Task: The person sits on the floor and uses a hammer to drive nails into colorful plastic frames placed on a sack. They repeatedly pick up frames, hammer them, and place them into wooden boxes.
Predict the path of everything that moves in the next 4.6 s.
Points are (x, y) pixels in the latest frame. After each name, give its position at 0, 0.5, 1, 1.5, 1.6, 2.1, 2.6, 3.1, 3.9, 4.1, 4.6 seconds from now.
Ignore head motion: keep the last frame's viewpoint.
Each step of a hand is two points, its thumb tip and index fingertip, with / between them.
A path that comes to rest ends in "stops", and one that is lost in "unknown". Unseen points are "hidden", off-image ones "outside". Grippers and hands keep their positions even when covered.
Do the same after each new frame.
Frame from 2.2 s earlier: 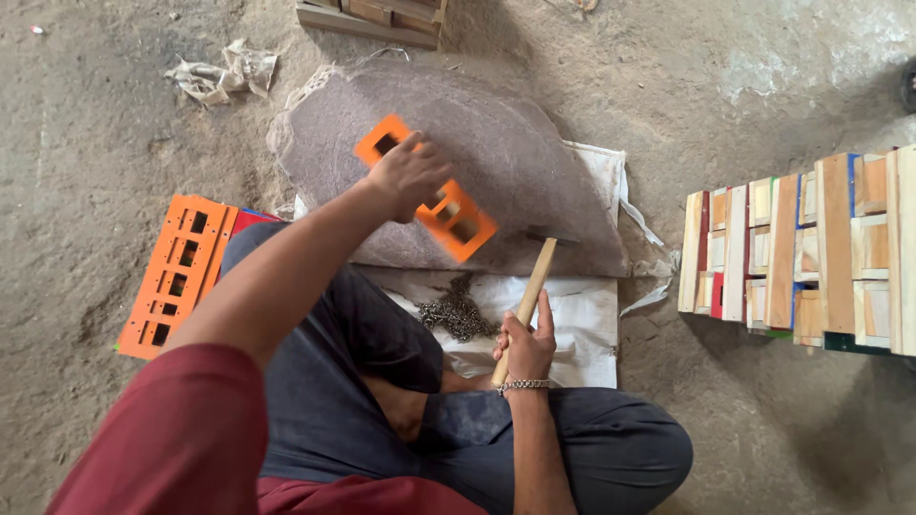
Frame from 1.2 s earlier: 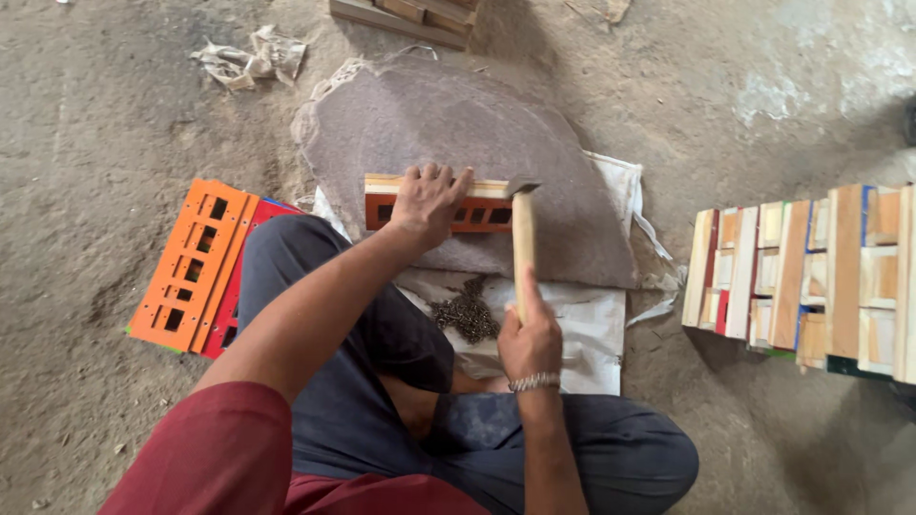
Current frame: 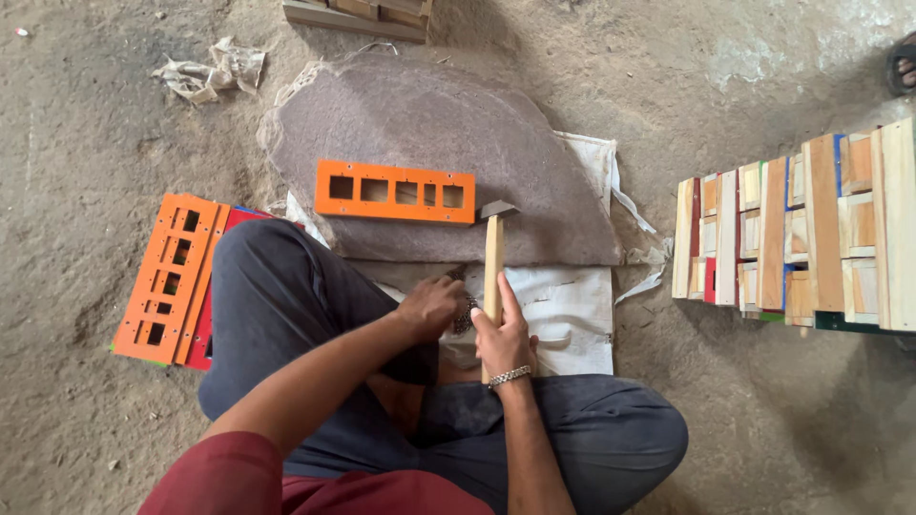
wooden-handled hammer: (494, 267) (504, 269) (503, 269) (504, 269) (503, 269) (496, 251) (490, 231) (484, 228) (707, 242) (475, 228) (496, 222)
left hand: (453, 324)/(460, 309) (461, 316)/(457, 309) (439, 216)/(445, 213) (444, 181)/(448, 179) (446, 185)/(448, 182) (453, 190)/(455, 188) (452, 185)/(454, 162) (452, 187)/(443, 153) (435, 180)/(436, 148) stops
right hand: (476, 312)/(504, 272) (481, 307)/(512, 274) (480, 307)/(513, 274) (479, 310)/(512, 278) (479, 310)/(512, 277) (480, 308)/(509, 270) (479, 291)/(500, 248) (477, 288)/(495, 244) (546, 278)/(577, 263) (478, 277)/(494, 254) (484, 283)/(505, 250)

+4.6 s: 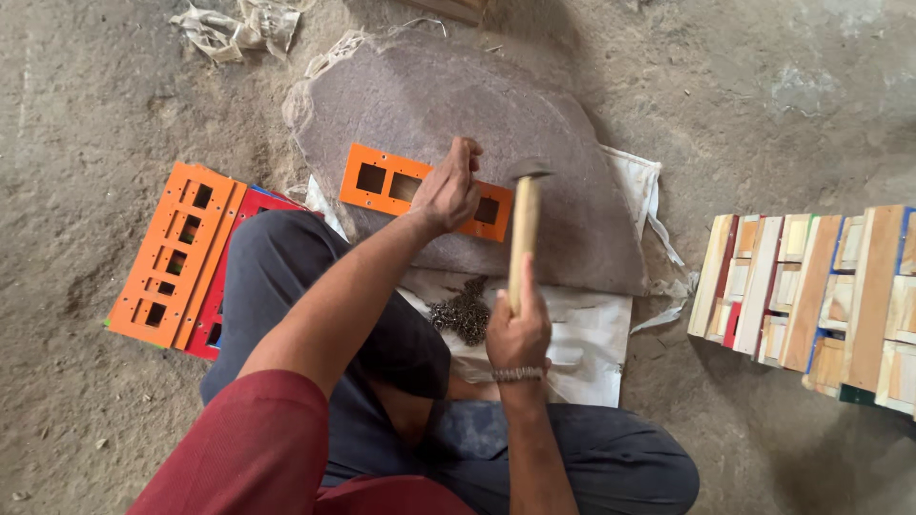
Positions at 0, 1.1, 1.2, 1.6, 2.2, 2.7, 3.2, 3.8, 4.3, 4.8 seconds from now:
wooden-handled hammer: (524, 233) (544, 298) (544, 296) (548, 299) (546, 303) (466, 237) (447, 224) (431, 211) (435, 211) (446, 195)
left hand: (468, 181)/(474, 151) (468, 317)/(466, 313) (468, 317)/(469, 315) (433, 205)/(452, 199) (396, 157)/(404, 155) (398, 162)/(409, 159) (398, 157)/(409, 141) (396, 158)/(392, 111) (393, 159)/(390, 109) (389, 155)/(385, 110)
right hand: (502, 295)/(530, 264) (516, 321)/(552, 294) (518, 320)/(554, 295) (521, 323)/(558, 298) (513, 335)/(558, 303) (448, 306)/(481, 259) (437, 288)/(461, 237) (429, 277)/(446, 225) (431, 277)/(449, 227) (446, 265)/(476, 216)

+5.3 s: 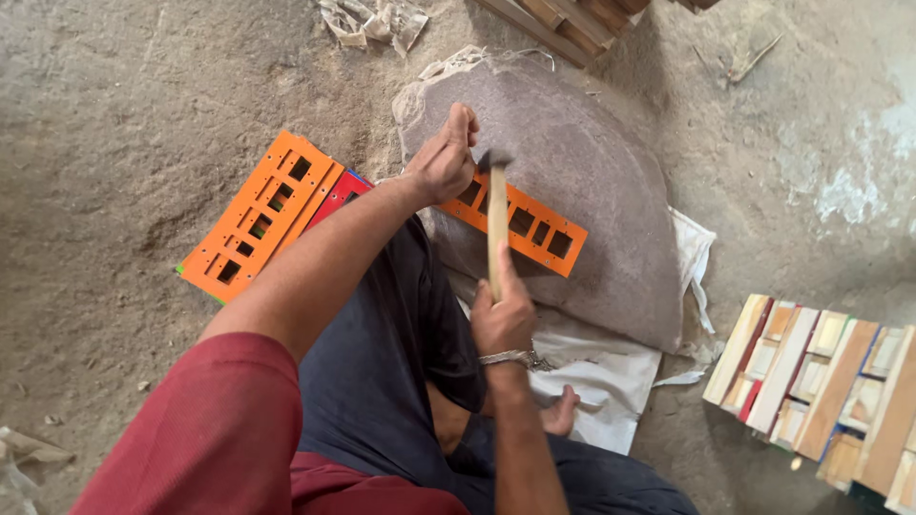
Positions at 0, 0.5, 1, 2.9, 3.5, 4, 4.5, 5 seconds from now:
wooden-handled hammer: (498, 222) (523, 225) (592, 319) (526, 277) (539, 311) (536, 301) (548, 304) (556, 314)
wooden box with orange cover: (508, 216) (506, 214) (490, 208) outside outside stops
open wooden box: hidden hidden hidden hidden outside outside outside (498, 181)
left hand: (458, 147)/(472, 128) (460, 152)/(472, 130) (459, 226)/(498, 183) outside (620, 18)/outside outside outside (510, 197)/(494, 186)
right hand: (488, 274)/(518, 239) (497, 287)/(532, 251) (548, 356)/(595, 339) (509, 299)/(529, 289) (525, 325)/(544, 305) (507, 329)/(537, 308) (524, 331)/(545, 311) (538, 335)/(559, 309)

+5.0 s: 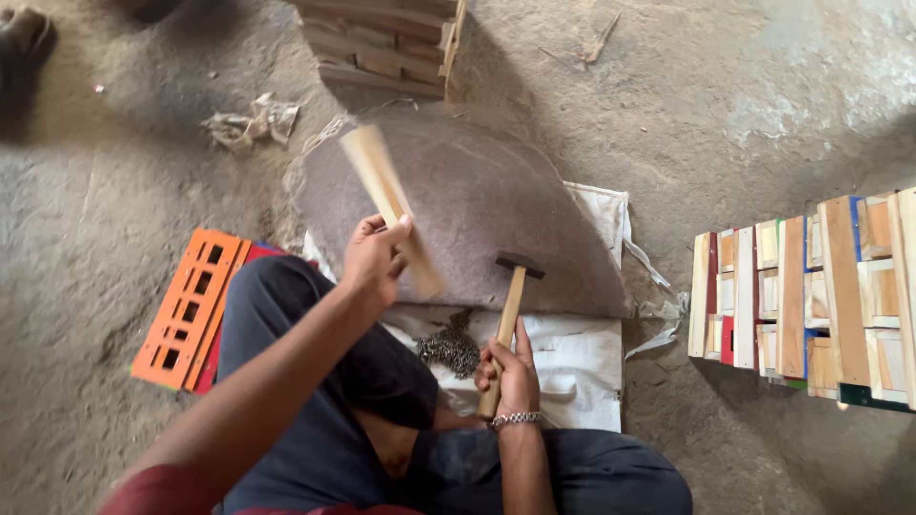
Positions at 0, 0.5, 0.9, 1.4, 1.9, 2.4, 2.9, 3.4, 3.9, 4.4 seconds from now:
wooden-handled hammer: (508, 318) (504, 331) (486, 279) (482, 295) (420, 309) (328, 290) (477, 303) (490, 306) (504, 294) (510, 285)
open wooden box: (392, 212) (392, 224) (397, 224) (400, 224) (440, 231) (467, 237) (430, 235) stops
orange plastic plate with cutouts: (188, 308) (188, 308) (188, 308) (188, 308) (188, 308) (188, 308) (188, 308) (209, 290) (212, 294) (349, 177)
left hand: (407, 222)/(398, 218) (431, 243)/(433, 253) (403, 234)/(395, 199) (402, 244)/(398, 195) (380, 242)/(392, 231) (427, 249)/(414, 225) (366, 215)/(344, 192) (231, 306)/(203, 296) (242, 303)/(200, 290) (351, 214)/(344, 192)
right hand: (492, 342)/(514, 314) (492, 342)/(518, 313) (507, 329)/(539, 295) (494, 336)/(526, 305) (475, 352)/(501, 312) (429, 340)/(443, 299) (528, 311)/(554, 284) (519, 315)/(545, 295) (519, 316)/(547, 298) (516, 323)/(544, 310)

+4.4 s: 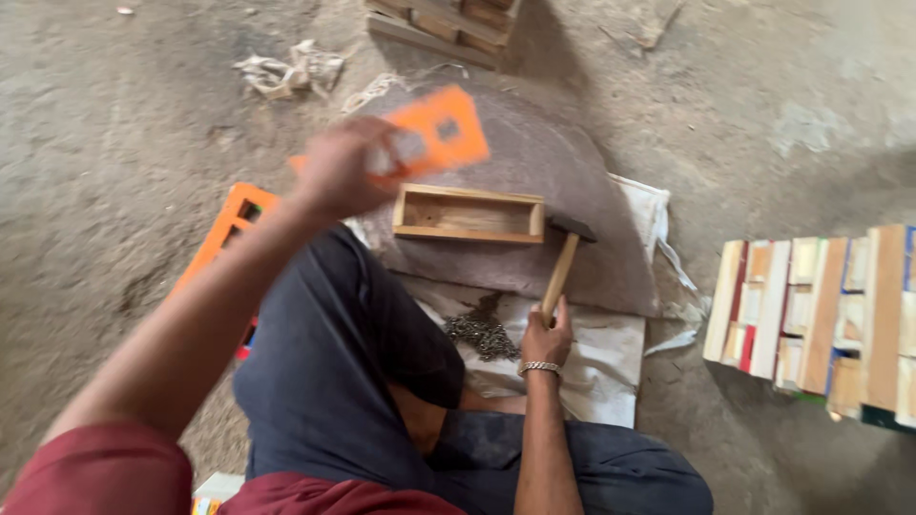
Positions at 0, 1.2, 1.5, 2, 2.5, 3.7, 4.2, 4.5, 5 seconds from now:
wooden-handled hammer: (558, 278) (524, 276) (524, 276) (524, 276) (524, 276) (573, 291) (588, 280) (591, 262) (595, 243)
open wooden box: (469, 215) (450, 228) (449, 233) (465, 226) (466, 226) (452, 218) hidden hidden hidden
orange plastic plate with cutouts: (401, 146) (453, 218) (452, 222) (466, 216) (467, 215) (456, 207) stops
left hand: (393, 184)/(388, 159) (386, 231)/(395, 157) (384, 222)/(401, 173) (409, 233)/(391, 171) (420, 234)/(393, 195) (494, 299)/(487, 302) (500, 199)/(504, 193) (500, 210)/(504, 205) (502, 214)/(507, 211)
right hand: (536, 308)/(563, 298) (506, 273)/(532, 199) (509, 273)/(522, 198) (510, 270)/(556, 207) (500, 266)/(555, 213) (521, 322)/(555, 305) (513, 321)/(547, 304) (508, 321)/(535, 303) (545, 308)/(533, 302)

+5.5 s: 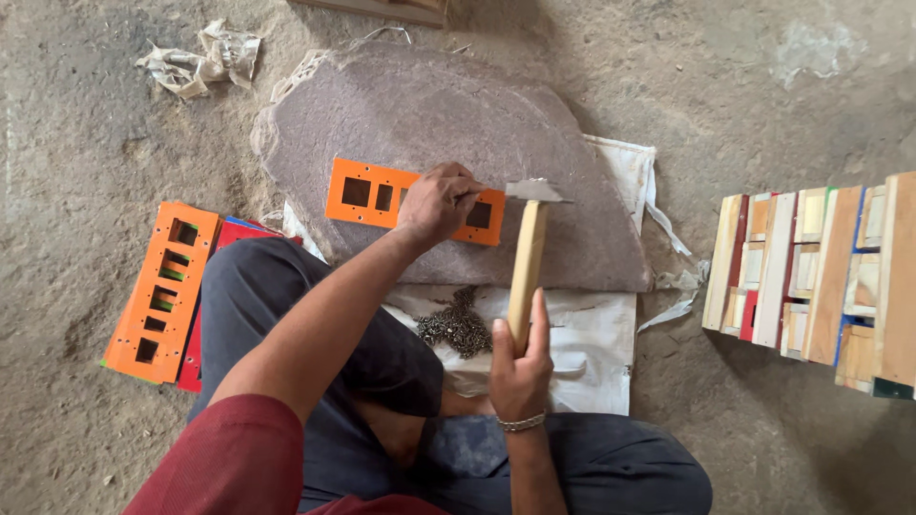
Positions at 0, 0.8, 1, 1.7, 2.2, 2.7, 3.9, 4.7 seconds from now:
wooden-handled hammer: (525, 262) (490, 246) (501, 239) (503, 249) (464, 236) (488, 244) (538, 321) (558, 320)
orange plastic plate with cutouts: (412, 202) (411, 200) (412, 201) (414, 202) (413, 202) (414, 201) (444, 206) (444, 206)
left hand: (476, 194)/(479, 191) (477, 191)/(476, 166) (476, 190)/(475, 164) (472, 191)/(470, 155) (463, 185)/(465, 160) (466, 184)/(465, 163) (367, 214)/(403, 142) (466, 316)/(467, 311)
right hand: (504, 317)/(542, 285) (497, 309)/(523, 269) (501, 310)/(529, 270) (511, 310)/(543, 267) (503, 302)/(529, 272) (503, 305)/(528, 276) (537, 315)/(549, 296) (511, 289)/(511, 282)

